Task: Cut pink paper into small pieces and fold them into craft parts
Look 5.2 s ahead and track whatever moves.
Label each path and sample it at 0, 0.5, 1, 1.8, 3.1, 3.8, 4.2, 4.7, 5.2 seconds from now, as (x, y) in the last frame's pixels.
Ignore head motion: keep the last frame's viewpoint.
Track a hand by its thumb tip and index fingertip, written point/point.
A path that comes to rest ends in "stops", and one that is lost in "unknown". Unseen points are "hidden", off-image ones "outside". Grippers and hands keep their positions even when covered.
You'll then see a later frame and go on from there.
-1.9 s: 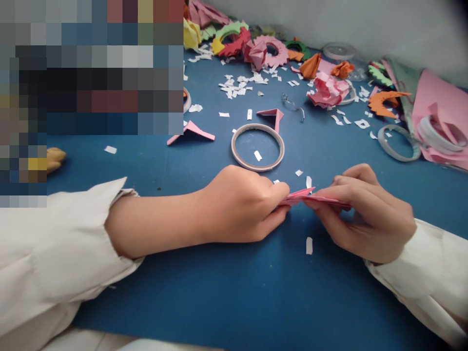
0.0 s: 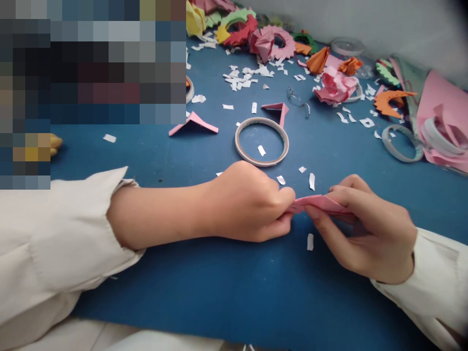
pink folded paper chain: (312, 202) (312, 197) (312, 197) (320, 227) (312, 202) (309, 206) (311, 206) (312, 203) (314, 201)
left hand: (287, 211)/(266, 209) (290, 209)/(267, 206) (292, 206)/(267, 205) (313, 242)/(280, 227) (322, 197)/(287, 226) (314, 209)/(284, 230) (312, 210)/(284, 231) (319, 204)/(286, 231) (317, 203)/(288, 228)
right hand: (310, 211)/(309, 207) (310, 208)/(310, 210) (309, 203)/(316, 213) (354, 228)/(311, 235) (324, 212)/(325, 200) (312, 213)/(334, 223) (312, 212)/(330, 220) (311, 213)/(329, 217) (314, 209)/(311, 208)

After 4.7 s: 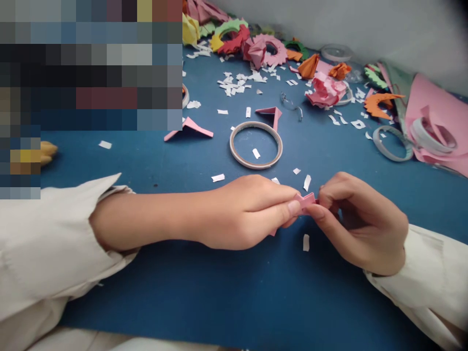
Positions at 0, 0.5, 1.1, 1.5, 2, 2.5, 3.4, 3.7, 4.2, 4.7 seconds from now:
pink folded paper chain: (305, 203) (307, 201) (307, 202) (307, 200) (308, 201) (307, 196) (304, 193) (307, 198) (313, 201) (307, 199)
left hand: (311, 204)/(280, 232) (309, 203)/(282, 228) (307, 200)/(281, 227) (304, 200)/(281, 227) (309, 202)/(280, 225) (304, 195)/(287, 218) (305, 198)/(284, 218) (308, 191)/(293, 218) (308, 193)/(296, 222) (303, 193)/(291, 220)
right hand: (305, 213)/(321, 216) (307, 209)/(304, 209) (308, 207)/(306, 217) (305, 206)/(309, 216) (309, 205)/(314, 220) (307, 208)/(301, 212) (302, 203)/(296, 205) (311, 202)/(299, 210) (332, 195)/(299, 214) (316, 197)/(300, 211)

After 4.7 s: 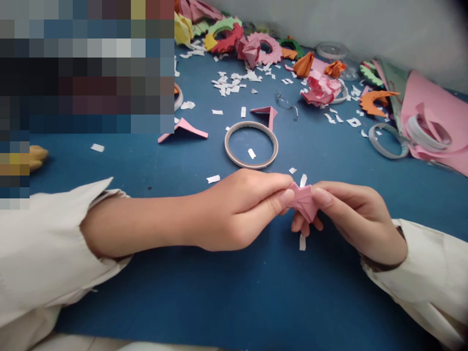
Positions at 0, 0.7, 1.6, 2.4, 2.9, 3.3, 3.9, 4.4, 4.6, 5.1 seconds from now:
pink folded paper chain: (303, 200) (299, 188) (302, 194) (303, 186) (305, 191) (302, 183) (300, 196) (298, 197) (298, 197) (298, 190)
left hand: (298, 193)/(286, 221) (299, 179)/(285, 209) (299, 193)/(283, 215) (295, 183)/(286, 208) (294, 186)/(285, 208) (296, 179)/(277, 207) (297, 184)/(279, 209) (298, 190)/(284, 210) stops
right hand: (311, 197)/(296, 211) (303, 207)/(306, 190) (311, 193)/(314, 194) (312, 196)/(298, 207) (315, 194)/(316, 197) (310, 198)/(311, 185) (311, 207)/(311, 207) (305, 202)/(311, 207) (303, 200)/(310, 205) (303, 196)/(311, 191)

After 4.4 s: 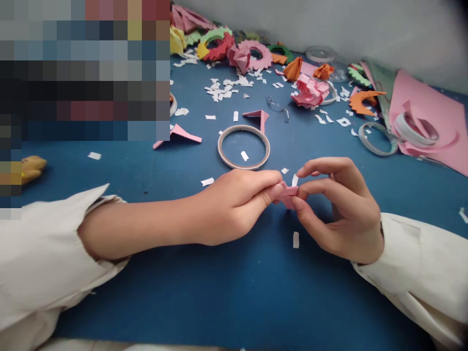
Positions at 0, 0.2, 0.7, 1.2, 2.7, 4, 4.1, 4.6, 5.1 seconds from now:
pink folded paper chain: (288, 196) (288, 196) (288, 189) (288, 191) (291, 200) (266, 198) stops
thin roll of white tape: (244, 148) (244, 148) (244, 148) (244, 148) (244, 148) (247, 147) (246, 147) (247, 138) (264, 170)
left hand: (287, 188)/(275, 209) (287, 187)/(277, 207) (286, 186)/(277, 208) (286, 187)/(282, 208) (288, 199)/(272, 220) (243, 173)/(249, 159) (241, 173)/(244, 167) (267, 169)/(257, 168) (267, 196)/(281, 190)
right hand: (296, 201)/(300, 205) (293, 199)/(299, 203) (293, 194)/(299, 189) (287, 202)/(278, 202) (296, 197)/(299, 226) (298, 193)/(287, 184) (297, 194)/(286, 184) (295, 195)/(282, 187) (289, 202)/(281, 176)

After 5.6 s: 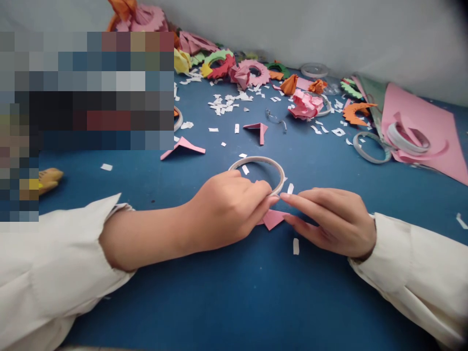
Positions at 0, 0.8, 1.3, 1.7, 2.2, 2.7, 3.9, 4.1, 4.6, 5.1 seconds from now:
pink folded paper chain: (271, 218) (271, 218) (271, 218) (271, 218) (271, 218) (271, 218) (271, 218) (271, 218) (274, 228) (276, 229)
thin roll of white tape: (256, 179) (267, 196) (266, 197) (268, 202) (270, 205) (260, 181) (243, 157) stops
left hand: (272, 200)/(262, 203) (284, 222)/(279, 212) (282, 221)/(272, 226) (281, 226)/(278, 229) (285, 224)/(283, 230) (276, 193)/(270, 212) (258, 170)/(267, 151) (266, 179)/(271, 178) (273, 207)/(279, 205) (279, 218)/(274, 216)
right hand: (289, 216)/(283, 199) (297, 228)/(291, 231) (301, 227)/(293, 234) (308, 238)/(299, 245) (301, 230)/(302, 246) (297, 233)/(309, 258) (302, 239)/(290, 227) (304, 236)/(290, 224) stops

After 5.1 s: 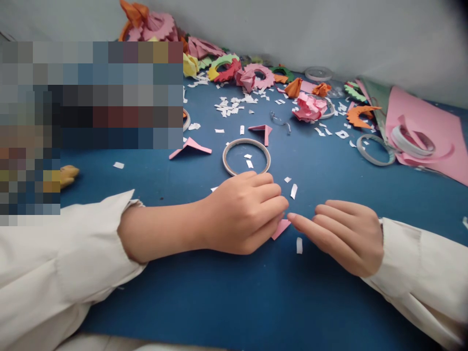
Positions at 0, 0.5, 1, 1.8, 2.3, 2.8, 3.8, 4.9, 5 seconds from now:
pink folded paper chain: (280, 228) (287, 219) (284, 220) hidden hidden hidden (294, 211) (293, 215) (293, 216)
left hand: (283, 217)/(278, 215) (290, 222)/(284, 219) (286, 219)/(281, 218) (287, 222)/(264, 228) (285, 219)/(264, 226) (286, 217)/(276, 218) (289, 224)/(272, 230) (287, 226)/(269, 232) (290, 231)/(269, 233)
right hand: (306, 233)/(292, 220) (306, 228)/(291, 214) (306, 226)/(289, 213) (298, 235)/(287, 217) (293, 233)/(281, 210) (303, 222)/(302, 196) (302, 222)/(296, 218) (300, 225)/(295, 220) (300, 225)/(297, 221)

